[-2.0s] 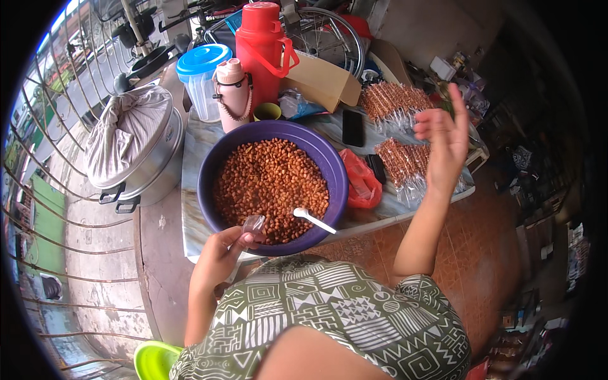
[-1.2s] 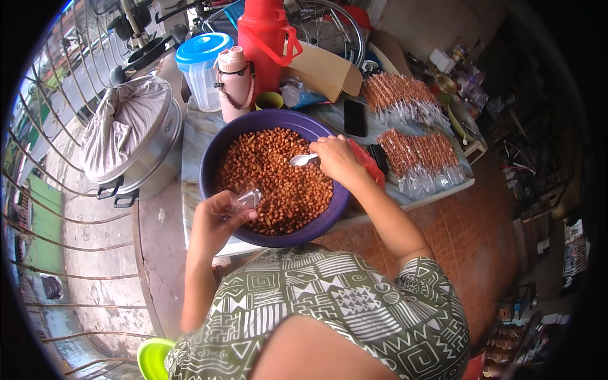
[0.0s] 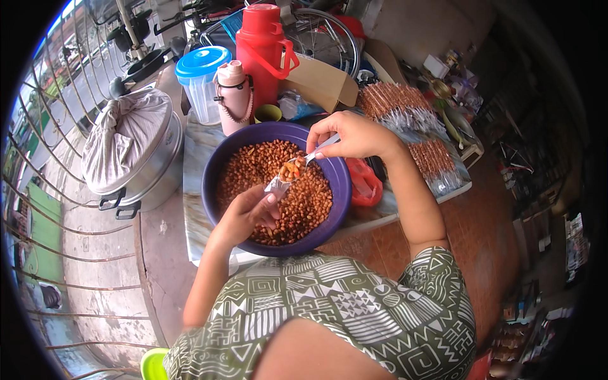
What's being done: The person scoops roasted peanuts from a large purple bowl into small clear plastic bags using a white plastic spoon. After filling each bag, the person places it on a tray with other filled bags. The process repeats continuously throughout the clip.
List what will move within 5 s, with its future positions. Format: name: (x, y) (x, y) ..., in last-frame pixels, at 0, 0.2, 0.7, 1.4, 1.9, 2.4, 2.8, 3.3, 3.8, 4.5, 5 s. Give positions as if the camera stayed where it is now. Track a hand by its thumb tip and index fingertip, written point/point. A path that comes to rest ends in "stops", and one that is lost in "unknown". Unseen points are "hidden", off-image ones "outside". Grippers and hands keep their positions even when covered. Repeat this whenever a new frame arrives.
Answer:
white plastic spoon: (307, 160) (305, 156) (303, 154) (305, 150) (295, 152) (307, 195) (299, 190) (309, 153) (304, 150) (299, 141) (285, 206)
narrow clear plastic bag: (272, 192) (273, 191) (277, 185) (274, 184) (272, 188) (193, 221) (252, 205) (261, 212) (262, 210) (261, 206) (256, 212)
left hand: (272, 195)/(281, 197) (272, 194)/(281, 196) (268, 182)/(284, 188) (268, 183)/(282, 183) (266, 179)/(284, 180) (188, 216)/(204, 194) (252, 199)/(264, 191) (268, 195)/(277, 200) (270, 191)/(282, 191) (270, 186)/(280, 181) (260, 187)/(270, 169)
right hand: (318, 158)/(313, 152) (314, 157)/(310, 150) (313, 155)/(308, 148) (316, 148)/(310, 141) (309, 146)/(305, 142) (315, 191)/(310, 190) (306, 189)/(303, 185) (319, 152)/(314, 146) (313, 151)/(309, 144) (314, 135)/(310, 131) (289, 208)/(285, 205)

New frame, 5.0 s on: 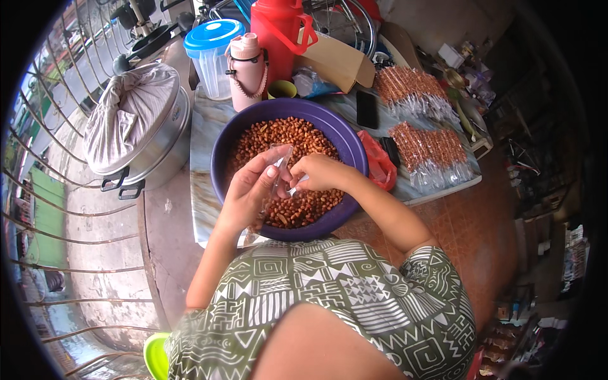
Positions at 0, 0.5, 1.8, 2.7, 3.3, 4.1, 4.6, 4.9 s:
white plastic spoon: (296, 186) (329, 119) (295, 180) (322, 120) (317, 122) (314, 171) (292, 199) (315, 176)
narrow clear plastic bag: (269, 193) (269, 189) (266, 195) (275, 185) (276, 184) (231, 204) (260, 199) (273, 193)
left hand: (275, 166)/(286, 148) (278, 162)/(288, 147) (265, 162)/(282, 145) (281, 158)/(292, 155) (282, 157)/(294, 156) (217, 184)/(232, 172) (261, 161)/(281, 147) (284, 153)/(302, 144)
right hand: (300, 189)/(297, 185) (340, 121)/(336, 114) (301, 180)/(298, 176) (335, 117)/(330, 111) (330, 117)/(325, 110) (323, 168)/(319, 166) (299, 198)/(294, 194) (323, 176)/(320, 170)

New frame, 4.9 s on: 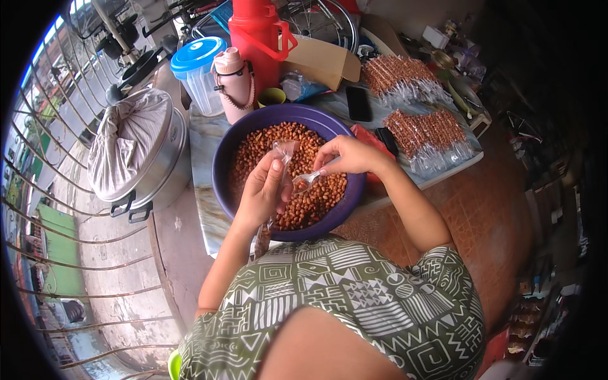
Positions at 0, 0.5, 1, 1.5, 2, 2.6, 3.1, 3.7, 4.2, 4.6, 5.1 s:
white plastic spoon: (313, 176) (328, 112) (319, 112) (310, 115) (315, 181) (319, 149) (318, 108) (313, 99) (295, 192) (314, 138) (316, 101)
narrow clear plastic bag: (272, 198) (284, 192) (285, 190) (285, 189) (278, 194) (276, 187) (282, 186) (281, 186) (265, 186) (267, 186) (283, 183)
left hand: (276, 157)/(294, 147) (296, 158)/(310, 166) (296, 156)/(310, 166) (295, 153)/(309, 161) (281, 160)/(300, 158) (282, 151)/(300, 152) (294, 149)/(306, 155) (289, 147)/(304, 153) (263, 142)/(283, 143) (269, 140)/(288, 142) (288, 143)/(303, 151)
right hand: (321, 174)/(317, 170) (342, 109)/(335, 104) (332, 107)/(327, 103) (323, 108)/(317, 104) (324, 174)/(320, 173) (327, 146)/(322, 142) (330, 103)/(324, 99) (326, 95)/(320, 91) (301, 189)/(297, 187) (324, 136)/(318, 132) (331, 97)/(325, 92)

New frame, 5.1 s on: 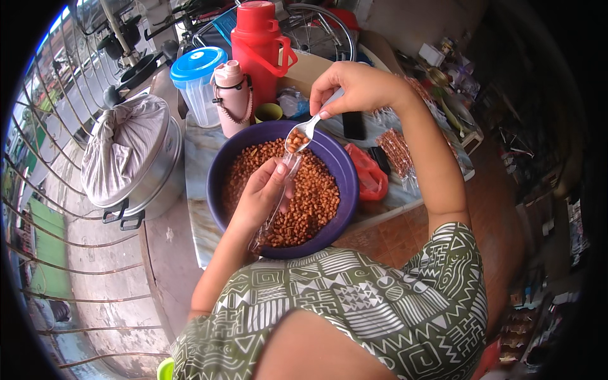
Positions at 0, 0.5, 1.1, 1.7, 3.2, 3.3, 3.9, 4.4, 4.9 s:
white plastic spoon: (312, 123) (306, 122) (317, 187) (309, 189) (302, 202) (305, 188) (312, 132) (311, 115) (318, 73)
narrow clear plastic bag: (275, 201) (271, 203) (212, 214) (193, 216) (234, 207) (235, 203) (256, 192) (266, 178) (271, 157)
left hand: (282, 163)/(296, 170) (279, 161)/(293, 167) (189, 183)/(210, 184) (167, 197)/(177, 191) (239, 239)/(229, 231) (232, 234)/(229, 231) (248, 220)/(239, 218) (258, 208)/(252, 208) (266, 186)/(268, 187)
right hand: (326, 119)/(321, 114) (322, 117)/(318, 114) (325, 184)/(323, 180) (320, 186)/(317, 184) (307, 202)/(304, 197) (314, 186)/(310, 181) (324, 127)/(319, 123) (325, 109)/(320, 104) (335, 65)/(332, 58)

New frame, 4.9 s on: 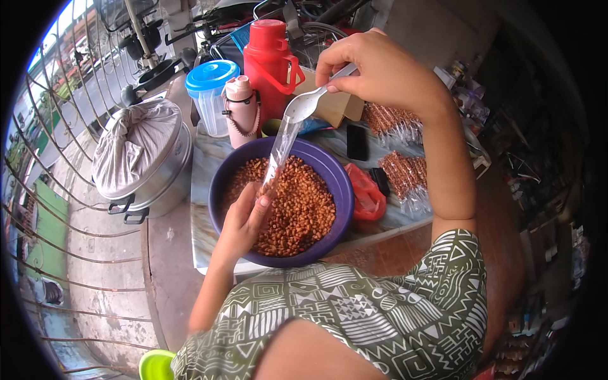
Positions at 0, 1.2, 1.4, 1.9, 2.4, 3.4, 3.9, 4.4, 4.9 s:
white plastic spoon: (318, 93) (354, 222) (322, 216) (293, 196) (299, 189) (328, 133) (338, 126) (323, 209) (322, 223)
narrow clear plastic bag: (274, 169) (327, 183) (272, 192) (204, 213) (229, 199) (276, 182) (281, 178) (243, 171) (333, 208)
left hand: (267, 196)/(269, 198) (318, 205)/(338, 191) (281, 226)/(290, 198) (213, 235)/(213, 213) (225, 225)/(220, 212) (267, 207)/(261, 191) (274, 202)/(268, 186) (249, 190)/(256, 170) (324, 228)/(323, 209)
right hand: (336, 86)/(334, 79) (352, 194)/(342, 165) (330, 216)/(327, 204) (298, 195)/(299, 193) (306, 187)/(304, 186) (339, 132)/(339, 128) (349, 127)/(347, 124) (329, 208)/(328, 204) (338, 210)/(332, 194)

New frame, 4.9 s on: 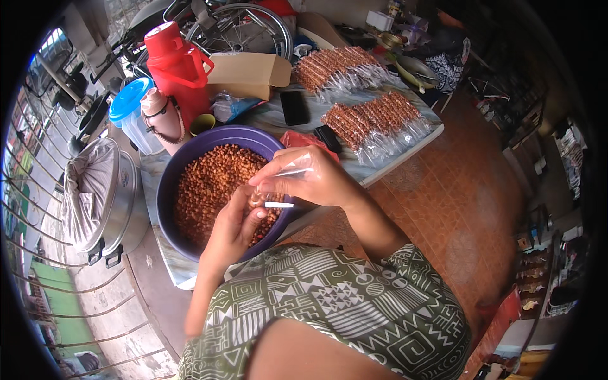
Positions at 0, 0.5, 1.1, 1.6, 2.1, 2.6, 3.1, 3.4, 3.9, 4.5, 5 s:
narrow clear plastic bag: (266, 188) (377, 102) (365, 123) stops
empty narrow clear plastic bag: hidden hidden hidden hidden (316, 160) (306, 157) (312, 153) (314, 158) (354, 90) (375, 143) (405, 137)
pack of clear plastic bags: hidden hidden hidden hidden (308, 155) (304, 160) (304, 151) (301, 159) (303, 151) (291, 152) (294, 154)
left hand: (266, 211)/(261, 191) (250, 226)/(237, 198) (204, 260)/(189, 242) (206, 240)/(198, 227) (212, 239)/(205, 225) (325, 265)/(342, 239) (339, 169)/(324, 149) (340, 173)/(322, 155) (340, 166)/(315, 154) (329, 157)/(332, 155) (328, 187)/(303, 161)
right hand: (264, 192)/(254, 176) (391, 92)/(391, 94) (375, 132)/(375, 131) (327, 160)/(328, 155) (323, 160)/(326, 160) (306, 146)/(310, 149) (317, 156)/(320, 158) (323, 151)/(324, 160) (384, 71)/(374, 68) (394, 108)/(389, 111) (419, 105)/(413, 100)

